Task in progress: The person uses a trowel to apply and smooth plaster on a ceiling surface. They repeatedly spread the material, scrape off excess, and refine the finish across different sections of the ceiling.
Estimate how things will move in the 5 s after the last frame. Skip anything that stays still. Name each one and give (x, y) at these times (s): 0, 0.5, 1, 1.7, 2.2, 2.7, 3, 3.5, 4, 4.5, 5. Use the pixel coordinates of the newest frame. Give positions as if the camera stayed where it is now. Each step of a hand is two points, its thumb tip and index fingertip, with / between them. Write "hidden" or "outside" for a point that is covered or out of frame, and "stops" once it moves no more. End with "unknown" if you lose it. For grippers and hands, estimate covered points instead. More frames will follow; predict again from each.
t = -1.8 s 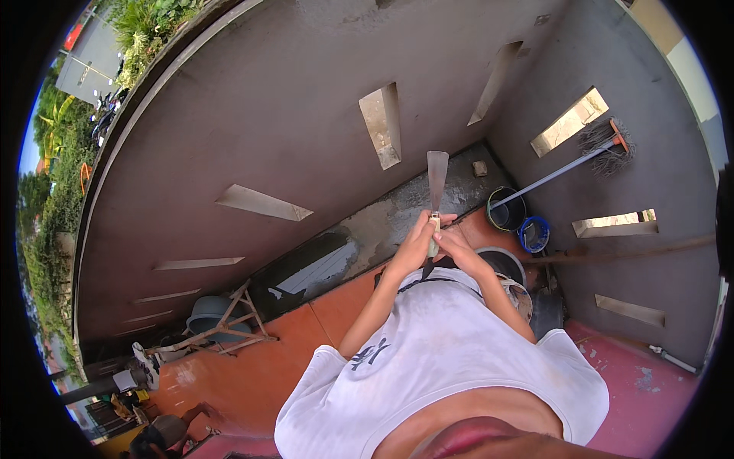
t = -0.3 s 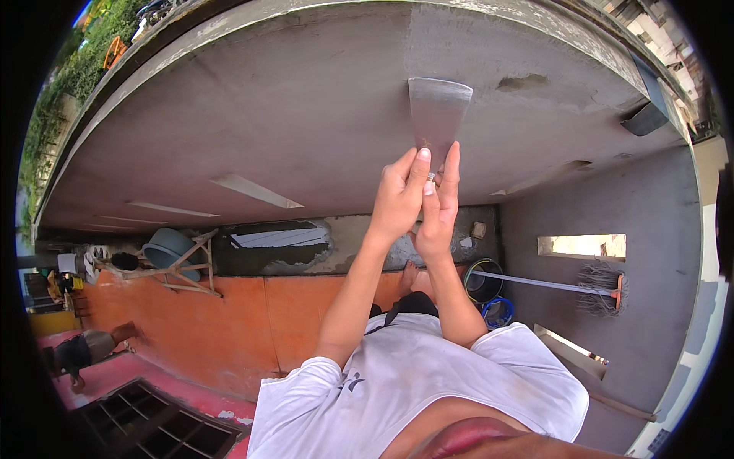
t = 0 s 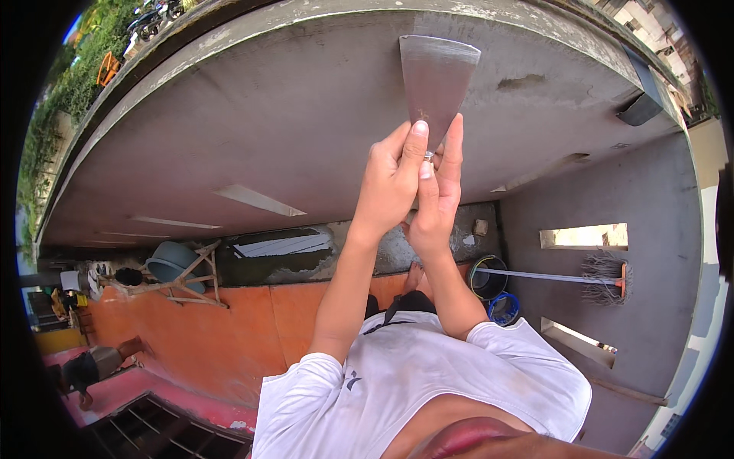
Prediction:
metal putty knife with cream handle: (435, 109) (434, 112) (443, 103) (438, 101) (408, 228) (412, 248) (468, 259) (494, 265) (488, 232) (458, 241) (450, 248)
dark sandpaper sheet: (641, 101) (641, 101) (641, 101) (641, 101) (641, 101) (641, 101) (641, 101) (641, 102) (640, 102) (658, 117) hidden
left hand: (420, 124)/(426, 155) (424, 127)/(428, 159) (433, 119)/(437, 156) (427, 109)/(433, 147) (401, 239)/(407, 252) (417, 268)/(418, 259) (461, 276)/(461, 279) (481, 283)/(478, 288) (492, 251)/(493, 249) (466, 261)/(469, 256) (454, 267)/(459, 263)
right hand: (426, 165)/(453, 121) (426, 170)/(453, 127) (437, 167)/(459, 121) (431, 159)/(456, 109) (435, 276)/(429, 254) (508, 233)/(506, 220) (499, 248)/(512, 227) (515, 259)/(526, 240) (634, 102)/(645, 85) (661, 118)/(665, 107) (662, 107)/(663, 100)

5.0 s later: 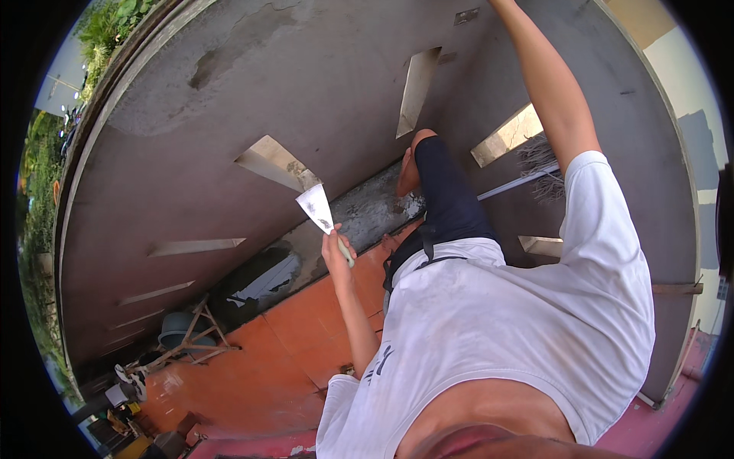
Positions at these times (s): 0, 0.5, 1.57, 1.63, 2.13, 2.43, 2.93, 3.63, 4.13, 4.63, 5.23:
metal putty knife with cream handle: (320, 215) (333, 176) (280, 252) (279, 240) (365, 101) (359, 80) (352, 33) (353, 25) (341, 33) (323, 40) (353, 45)
left hand: (330, 231)/(340, 225) (334, 204)/(348, 199) (291, 269)/(294, 256) (295, 262)/(300, 247) (363, 137)/(369, 126) (374, 118)/(367, 102) (365, 76)/(362, 67) (359, 67)/(363, 69) (353, 67)/(357, 62) (350, 61)/(357, 60) (360, 49)/(323, 23)
right hand: outside outside outside outside (412, 67)/(401, 55) (392, 60)/(399, 32) (322, 42)/(340, 39) (317, 23)/(342, 28) (348, 28)/outside (419, 41)/(353, 49) (378, 75)/(367, 48)

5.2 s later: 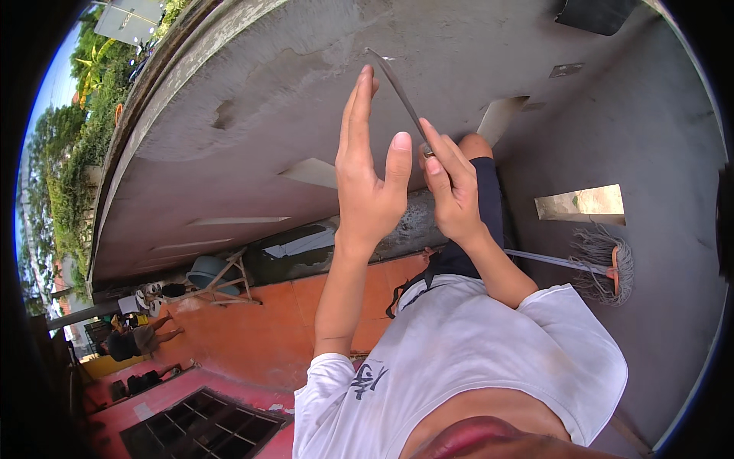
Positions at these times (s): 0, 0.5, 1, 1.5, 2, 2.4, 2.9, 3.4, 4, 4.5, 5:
metal putty knife with cream handle: (406, 110) (368, 120) (403, 162) (394, 202) (405, 206) (418, 207) (394, 119) (359, 99) (346, 80) (344, 87) (335, 82)
left hand: (406, 133)/(365, 81) (349, 86)/(360, 73) (380, 119)/(387, 98) (352, 124)/(375, 132) (384, 193)/(376, 169) (363, 241)/(354, 237) (370, 121)/(389, 92) (362, 110)/(369, 66) (352, 74)/(357, 46) (349, 79)/(352, 47) (348, 71)/(345, 38)
right hand: (428, 160)/(423, 116) (399, 170)/(394, 116) (445, 212)/(427, 161) (442, 245)/(421, 194) (441, 236)/(429, 206) (450, 232)/(442, 226) (428, 178)/(417, 126) (395, 152)/(382, 108) (389, 134)/(372, 87) (386, 142)/(368, 96) (377, 140)/(365, 86)

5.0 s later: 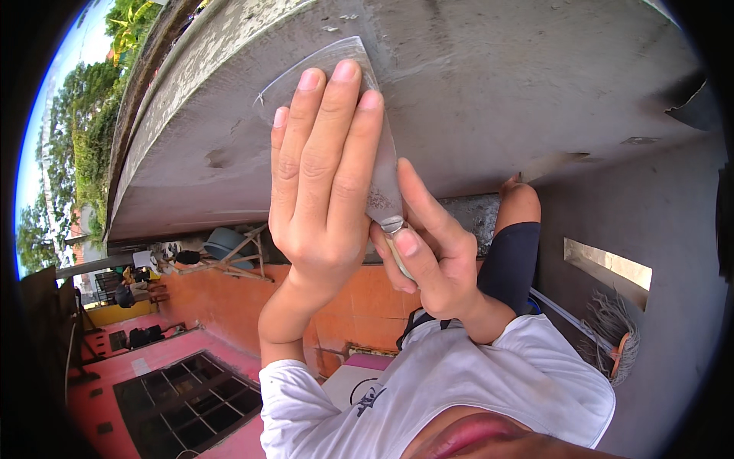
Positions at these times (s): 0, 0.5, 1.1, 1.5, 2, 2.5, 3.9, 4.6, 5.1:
metal putty knife with cream handle: (353, 151) (344, 143) (357, 150) (353, 142) (347, 154) (350, 150) (342, 120) (349, 121) (368, 150)
left hand: (374, 138)/(372, 90) (365, 123)/(355, 75) (375, 132)/(375, 94) (375, 119)/(369, 76) (366, 120)/(367, 96) (372, 116)/(370, 86) (369, 70)/(376, 46) (371, 99)/(373, 69) (383, 131)/(391, 108)
right hand: (402, 236)/(398, 154) (398, 238)/(390, 148) (399, 237)/(396, 150) (404, 228)/(398, 146) (383, 244)/(387, 162) (382, 233)/(376, 163) (382, 219)/(381, 129) (392, 225)/(384, 148) (416, 223)/(388, 158)

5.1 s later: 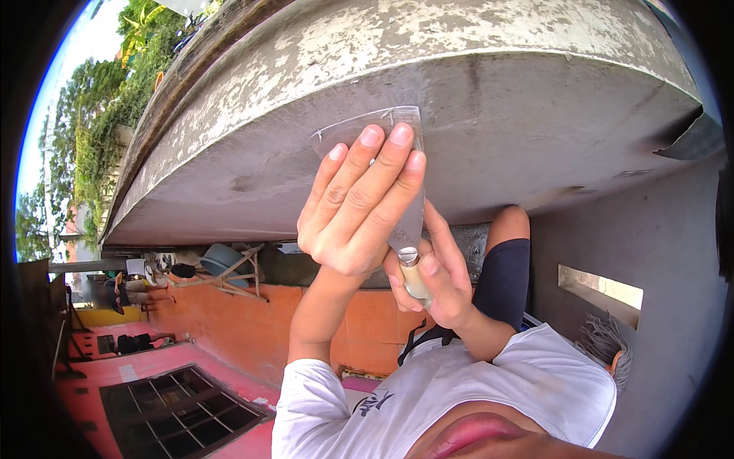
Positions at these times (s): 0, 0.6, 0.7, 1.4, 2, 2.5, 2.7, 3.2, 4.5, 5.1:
metal putty knife with cream handle: (390, 189) (377, 195) (381, 197) (392, 208) (394, 203) (372, 182) (388, 205) (383, 197) (545, 264) (472, 272)
left hand: (406, 174)/(415, 155) (395, 181)/(408, 160) (396, 184)/(409, 165) (403, 183)/(414, 167) (404, 182)/(417, 165) (393, 164)/(406, 141) (398, 186)/(411, 166) (392, 175)/(400, 145) (508, 157)/(535, 120) (473, 307)/(493, 298)
right hand: (429, 255)/(404, 196) (424, 257)/(369, 225) (426, 257)/(372, 228) (427, 253)/(379, 230) (431, 245)/(378, 231) (427, 238)/(365, 236) (430, 249)/(376, 242) (428, 246)/(366, 233) (549, 289)/(533, 275) (481, 287)/(476, 283)

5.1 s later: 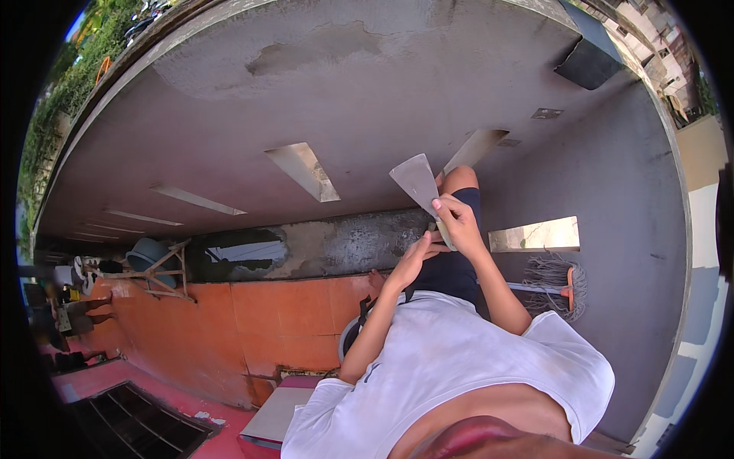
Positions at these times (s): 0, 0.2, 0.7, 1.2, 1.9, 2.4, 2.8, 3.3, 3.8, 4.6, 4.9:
metal putty knife with cream handle: (424, 194) (391, 167) (379, 102) (357, 84) (355, 100) (367, 100) (365, 86) (366, 90) (386, 78) (388, 56) (398, 59)
left hand: (428, 231)/(442, 230) (409, 218)/(432, 212) (386, 155)/(400, 155) (371, 147)/(382, 125) (364, 161)/(373, 142) (382, 158)/(394, 141) (380, 150)/(393, 135) (379, 155)/(393, 142) (399, 144)/(407, 135) (405, 131)/(408, 118) (414, 129)/(415, 114)
right hand: (435, 203)/(428, 207) (405, 181)/(399, 177) (391, 109)/(383, 113) (374, 96)/(370, 101) (370, 109)/(363, 118) (383, 105)/(371, 111) (386, 89)/(375, 97) (385, 94)/(378, 103) (405, 90)/(392, 98) (414, 69)/(396, 73) (420, 69)/(402, 71)

